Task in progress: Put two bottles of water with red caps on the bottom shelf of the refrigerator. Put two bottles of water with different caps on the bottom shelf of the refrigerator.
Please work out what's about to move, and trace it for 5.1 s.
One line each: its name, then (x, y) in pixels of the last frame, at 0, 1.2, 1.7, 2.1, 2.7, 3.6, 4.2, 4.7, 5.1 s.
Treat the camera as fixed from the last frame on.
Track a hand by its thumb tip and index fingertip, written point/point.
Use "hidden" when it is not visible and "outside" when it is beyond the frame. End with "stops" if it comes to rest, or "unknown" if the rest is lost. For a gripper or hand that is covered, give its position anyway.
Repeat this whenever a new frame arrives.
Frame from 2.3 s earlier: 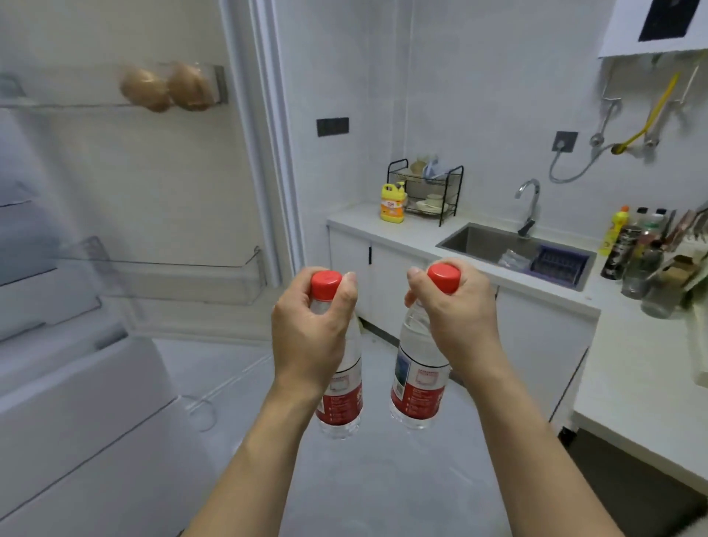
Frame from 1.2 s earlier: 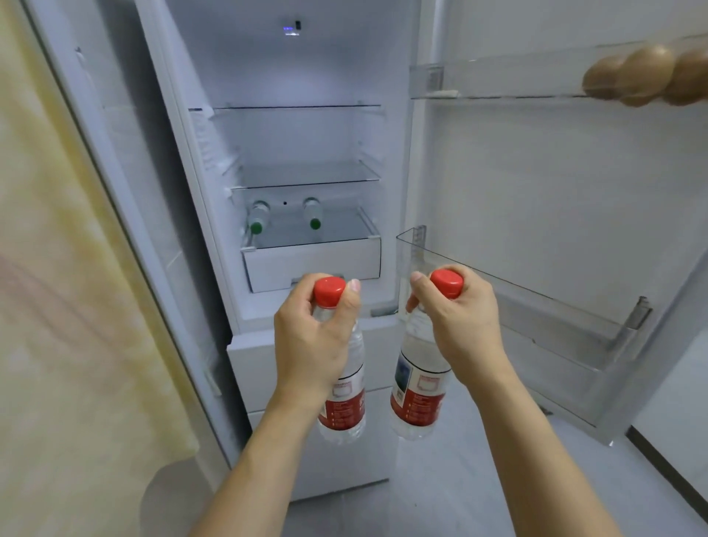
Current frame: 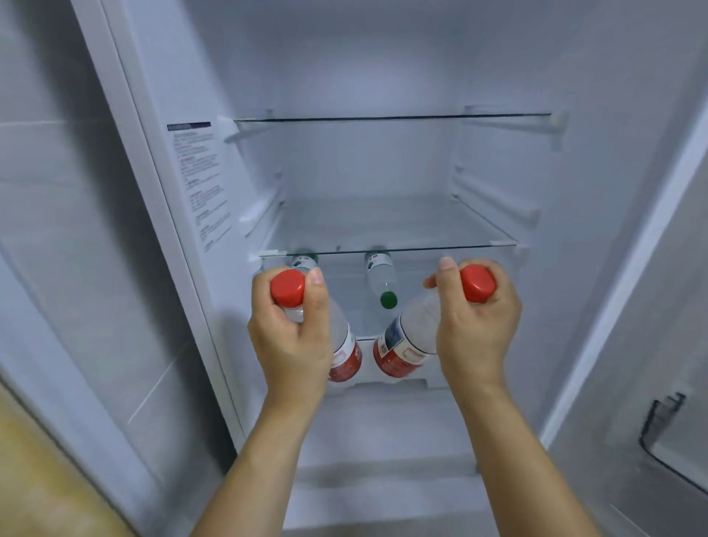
red-capped water bottle: (326, 338) (320, 276) (332, 277) stops
red-capped water bottle: (418, 329) (361, 281) (359, 276) (361, 273) (357, 269) (357, 275) stops
left hand: (311, 273)/(304, 282) (330, 272)/(324, 260) (350, 296)/(342, 274) (334, 295)/(330, 271) (331, 290)/(328, 271) (335, 287)/(323, 267) (332, 297)/(316, 269) (302, 321)/(277, 288) (208, 388)/(166, 339)
right hand: (447, 256)/(450, 276) (355, 288)/(369, 262) (355, 300)/(367, 270) (358, 292)/(368, 273) (354, 283)/(362, 281) (368, 287)/(378, 266) (368, 301)/(380, 272) (345, 327)/(352, 284) (278, 375)/(280, 317)

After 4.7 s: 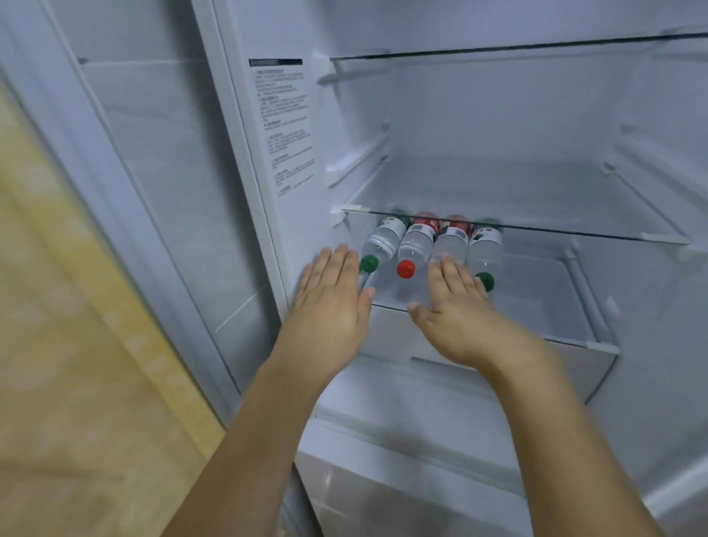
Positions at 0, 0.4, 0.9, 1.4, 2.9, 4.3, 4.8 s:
left hand: (365, 282)/(349, 244) (256, 322)/(234, 269) (3, 468)/outside outside unknown
right hand: (411, 299)/(432, 255) (325, 328)/(343, 273) (105, 426)/(125, 333) outside unknown

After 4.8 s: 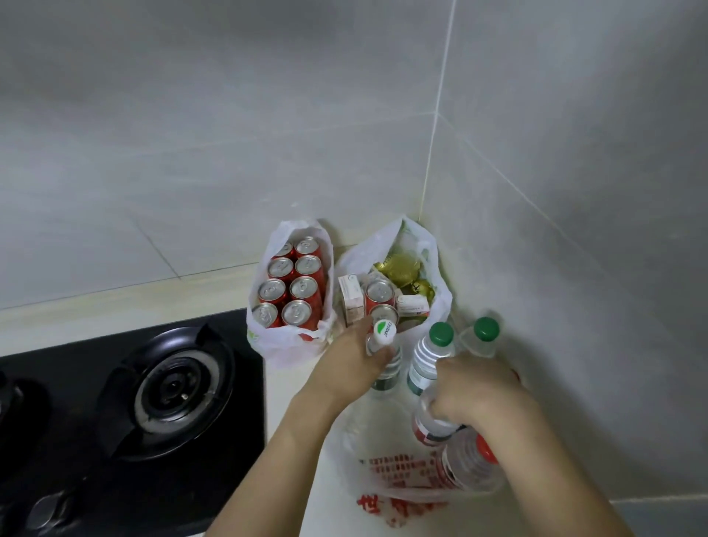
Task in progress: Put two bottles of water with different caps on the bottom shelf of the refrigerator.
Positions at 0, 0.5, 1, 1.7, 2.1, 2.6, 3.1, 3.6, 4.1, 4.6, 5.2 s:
white-capped water bottle with dark green label: (384, 360) (382, 363) (325, 334) (33, 409) outside hidden hidden hidden hidden hidden hidden
red-capped water bottle: (434, 414) (429, 404) (414, 346) (251, 317) (76, 402) hidden hidden hidden hidden hidden hidden
left hand: (393, 345)/(387, 319) (400, 348)/(388, 332) (318, 269)/(312, 262) outside/(8, 241) outside unknown
right hand: (438, 392)/(444, 387) (418, 369)/(431, 358) (390, 288)/(410, 279) (206, 118)/(228, 158) outside unknown

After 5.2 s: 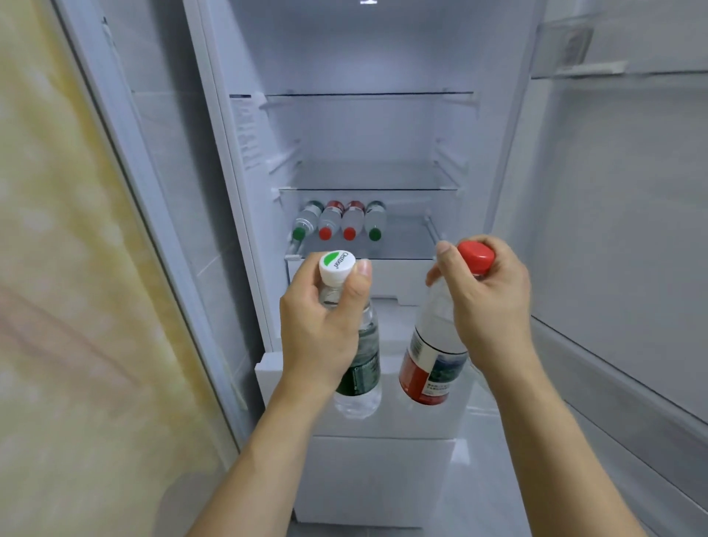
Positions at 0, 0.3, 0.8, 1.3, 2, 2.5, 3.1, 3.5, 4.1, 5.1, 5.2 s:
white-capped water bottle with dark green label: (354, 341) (347, 285) (361, 218) (388, 201) (395, 215) (395, 215) (395, 215) (395, 210) (395, 220) stops
red-capped water bottle: (440, 337) (411, 279) (405, 221) (417, 204) (415, 211) (415, 212) (415, 212) (416, 212) (418, 218) stops
left hand: (364, 260)/(356, 276) (349, 219)/(343, 230) (358, 183)/(354, 188) (398, 195)/(394, 192) (397, 243)/(401, 220) (405, 243)/(401, 219) (404, 243)/(400, 220) (405, 235)/(399, 214) (353, 218)/(342, 202) (290, 221)/(270, 199) (279, 224)/(257, 201)
right hand: (444, 240)/(451, 262) (421, 206)/(425, 224) (429, 180)/(431, 189) (436, 190)/(440, 192) (417, 221)/(423, 216) (418, 221)/(420, 214) (417, 221)/(422, 215) (415, 224)/(425, 219) (377, 228)/(396, 215) (313, 241)/(320, 215) (300, 244)/(306, 217)

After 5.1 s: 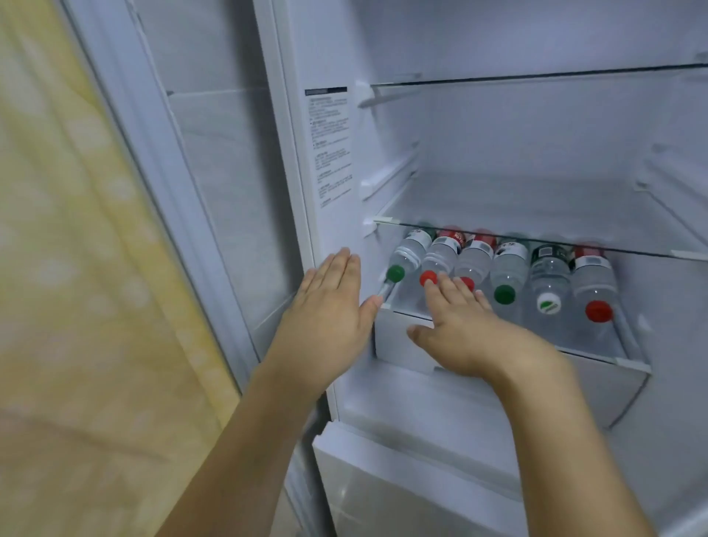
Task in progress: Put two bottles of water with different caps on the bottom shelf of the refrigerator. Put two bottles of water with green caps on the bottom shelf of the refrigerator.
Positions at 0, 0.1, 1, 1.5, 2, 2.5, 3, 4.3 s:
left hand: (376, 290)/(354, 246) (356, 298)/(334, 251) outside unknown
right hand: (409, 321)/(428, 272) (386, 326)/(405, 275) (89, 466)/(120, 367) outside unknown

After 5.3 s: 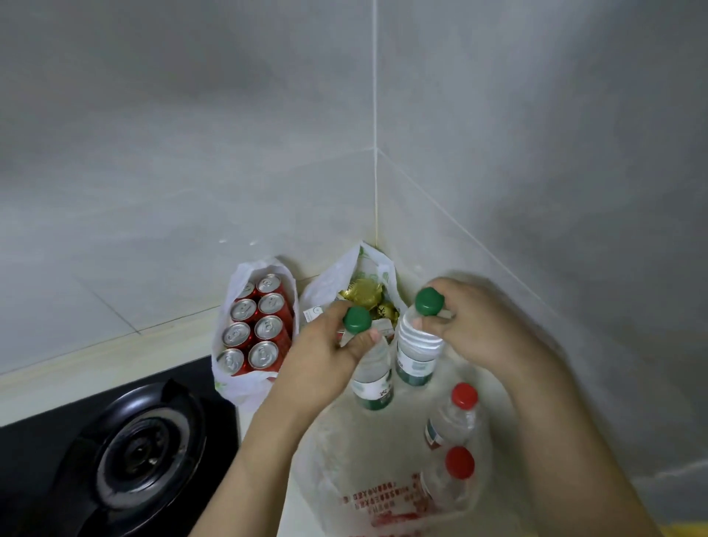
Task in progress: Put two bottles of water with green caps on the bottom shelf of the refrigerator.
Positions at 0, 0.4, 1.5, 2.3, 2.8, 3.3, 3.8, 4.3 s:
green-capped water bottle: (370, 363) (229, 352) hidden hidden hidden hidden hidden hidden
green-capped water bottle: (419, 341) (329, 295) hidden hidden hidden hidden hidden hidden
left hand: (378, 327)/(367, 317) (193, 223)/(195, 231) unknown
right hand: (411, 319)/(423, 310) (322, 173)/(332, 163) unknown

